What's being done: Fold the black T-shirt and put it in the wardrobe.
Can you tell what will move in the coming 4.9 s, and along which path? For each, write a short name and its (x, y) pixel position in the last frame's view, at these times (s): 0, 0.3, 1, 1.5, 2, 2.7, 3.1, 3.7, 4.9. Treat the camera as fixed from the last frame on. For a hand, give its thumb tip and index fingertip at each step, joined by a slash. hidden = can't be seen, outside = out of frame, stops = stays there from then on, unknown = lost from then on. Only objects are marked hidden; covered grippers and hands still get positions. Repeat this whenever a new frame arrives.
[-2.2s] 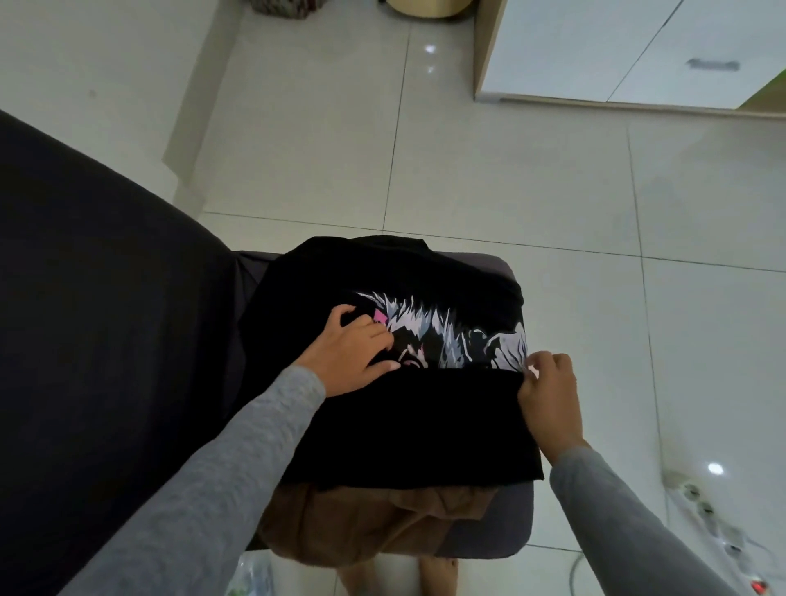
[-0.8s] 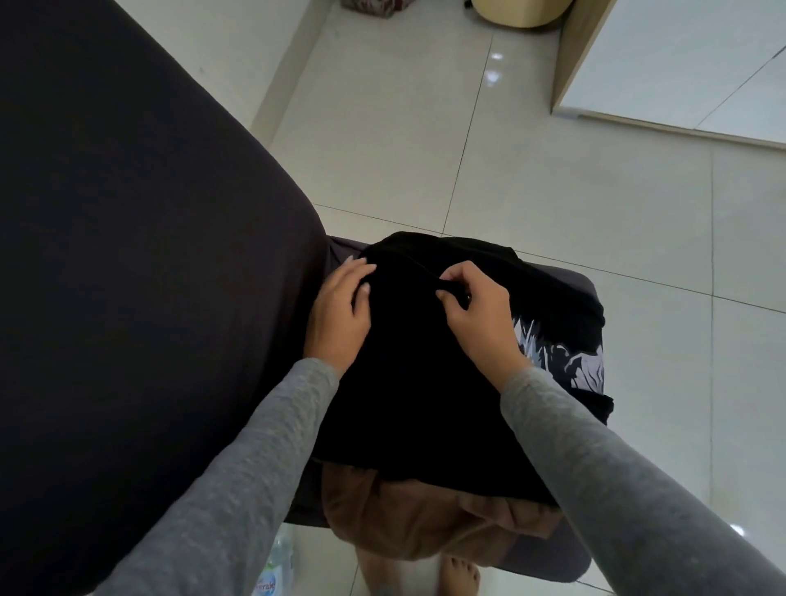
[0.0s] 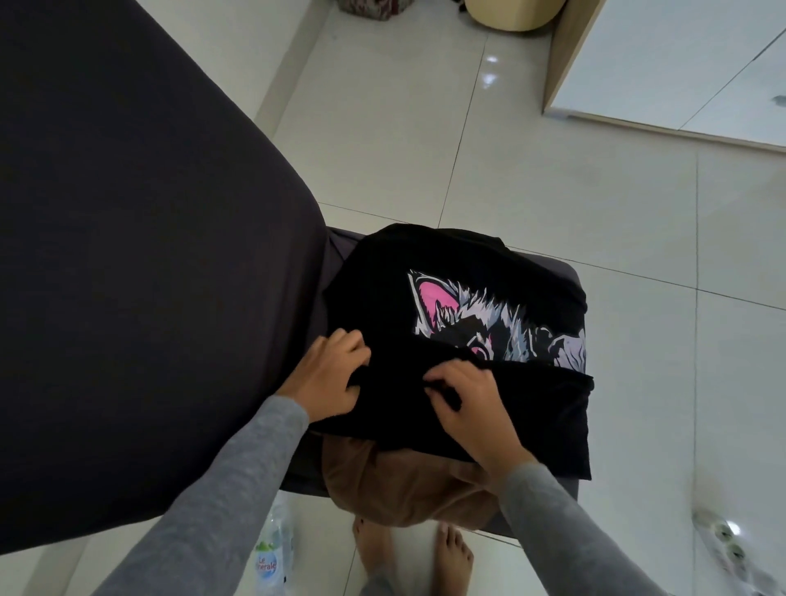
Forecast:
black printed T-shirt: (448, 350) (450, 354) (453, 348) (465, 346) (479, 335) (478, 334) (478, 325) (471, 340) (453, 356)
left hand: (361, 389)/(361, 372) (386, 339)/(380, 319) (380, 313)/(370, 311) (482, 268)/(497, 239) (515, 250)/(515, 251) (483, 222)/(474, 225) (461, 223)/(469, 212) (463, 221)/(439, 222) (389, 322)/(387, 304)
right hand: (427, 391)/(424, 385) (499, 369)/(491, 362) (538, 360)/(548, 364) (540, 308)/(551, 285) (557, 265)/(553, 263) (598, 303)/(594, 297) (610, 278)/(612, 298) (633, 328)/(621, 328) (569, 344)/(543, 366)

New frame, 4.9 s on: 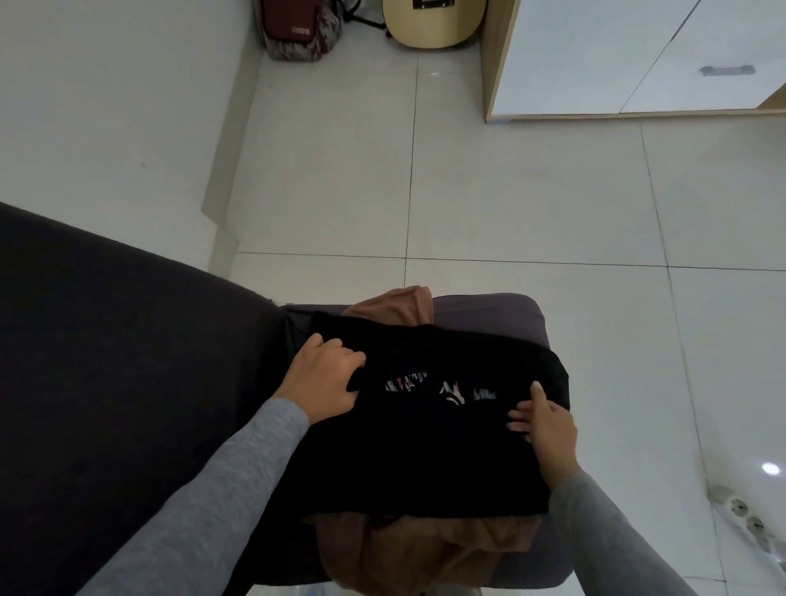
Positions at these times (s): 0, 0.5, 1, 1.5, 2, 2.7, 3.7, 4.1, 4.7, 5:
black printed T-shirt: (424, 420) (418, 422) (418, 422) (423, 427) (427, 437) (437, 436) (437, 436) (435, 437) (432, 432) (426, 431)
left hand: (355, 402)/(350, 385) (324, 420)/(340, 402) (336, 424)/(353, 402) (338, 456)/(352, 446) (326, 398)/(312, 394) (311, 364)/(313, 373) (320, 361)/(311, 334) (390, 353)/(383, 355) (386, 383)/(370, 349) (335, 389)/(314, 359)
right hand: (534, 384)/(515, 408) (511, 376)/(504, 371) (475, 356)/(465, 360) (514, 384)/(517, 389) (547, 394)/(541, 395) (574, 421)/(581, 418) (581, 430)/(588, 427) (518, 366)/(516, 361) (485, 399)/(497, 365) (510, 405)/(533, 376)

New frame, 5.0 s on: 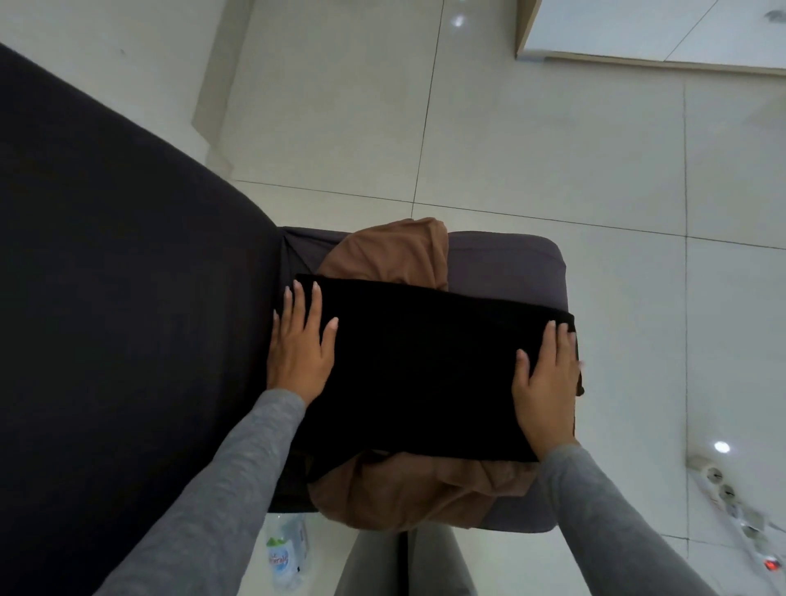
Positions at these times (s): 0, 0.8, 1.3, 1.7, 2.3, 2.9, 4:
black printed T-shirt: (430, 372) (417, 376) (413, 368) (426, 372) (436, 373) (458, 375) (431, 376)
left hand: (334, 320)/(313, 287) (316, 402)/(319, 411) (323, 308)/(318, 312) (393, 365)/(389, 328) (492, 336)/(472, 307) stops
right hand: (522, 352)/(550, 324) (396, 430)/(387, 404) (447, 349)/(452, 344) (452, 389)/(463, 350) (576, 340)/(573, 322) (595, 319)/(586, 322) (573, 398)/(546, 429)

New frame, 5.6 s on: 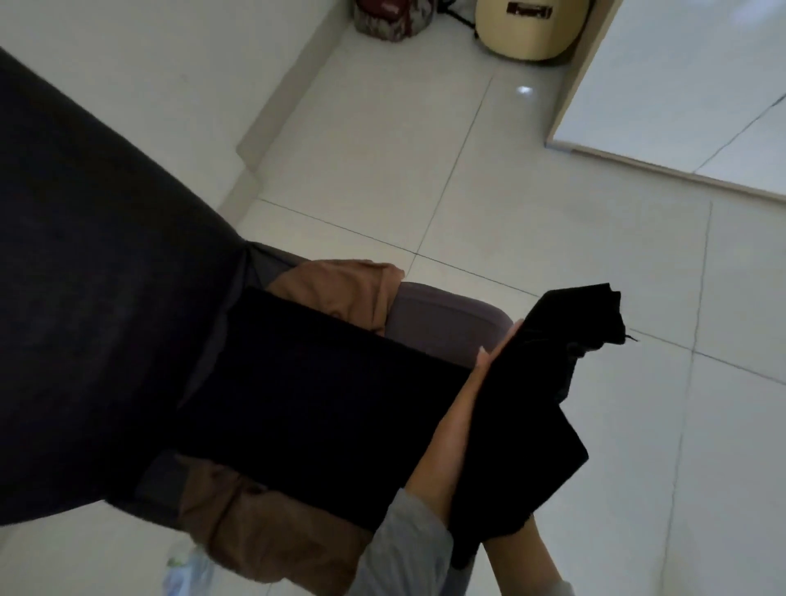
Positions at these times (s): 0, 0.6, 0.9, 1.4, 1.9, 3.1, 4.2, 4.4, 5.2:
black printed T-shirt: hidden (266, 399) (286, 396) (300, 396) (313, 400) (311, 407) (198, 456) (133, 485) hidden

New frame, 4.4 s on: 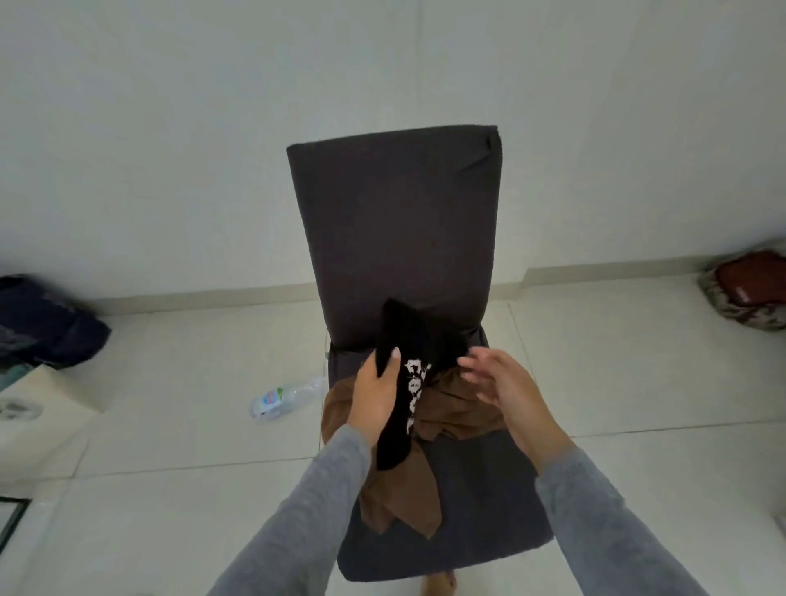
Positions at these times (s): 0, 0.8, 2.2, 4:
black printed T-shirt: (411, 369) (672, 459) hidden hidden
left hand: (399, 347)/(402, 344) (472, 344)/(593, 377) unknown
right hand: (479, 357)/(466, 354) outside/(723, 345) unknown

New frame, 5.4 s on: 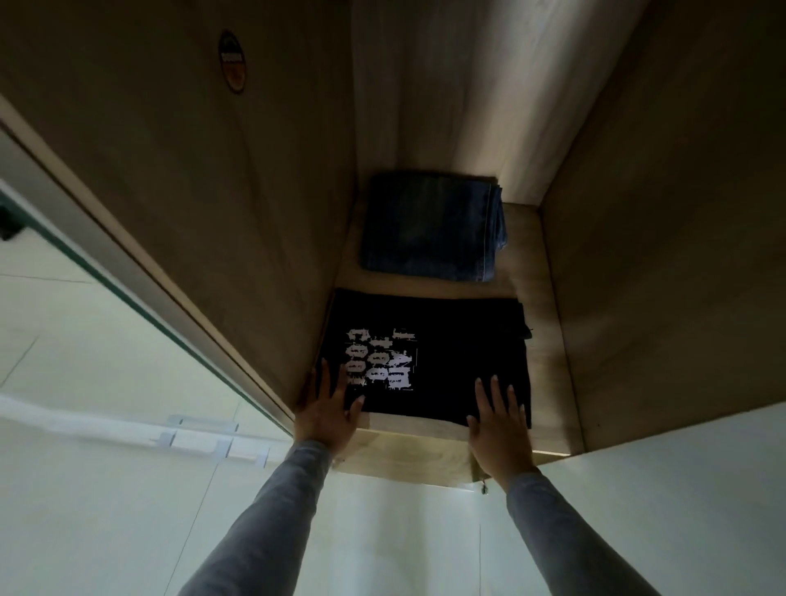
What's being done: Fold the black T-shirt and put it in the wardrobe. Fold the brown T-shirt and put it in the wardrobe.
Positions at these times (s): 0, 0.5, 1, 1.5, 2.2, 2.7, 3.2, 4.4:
black printed T-shirt: (426, 359) (422, 384) outside outside hidden hidden hidden hidden
left hand: (368, 391)/(343, 365) (329, 368)/(312, 322) unknown
right hand: (467, 409)/(479, 384) (494, 405)/(497, 364) outside unknown

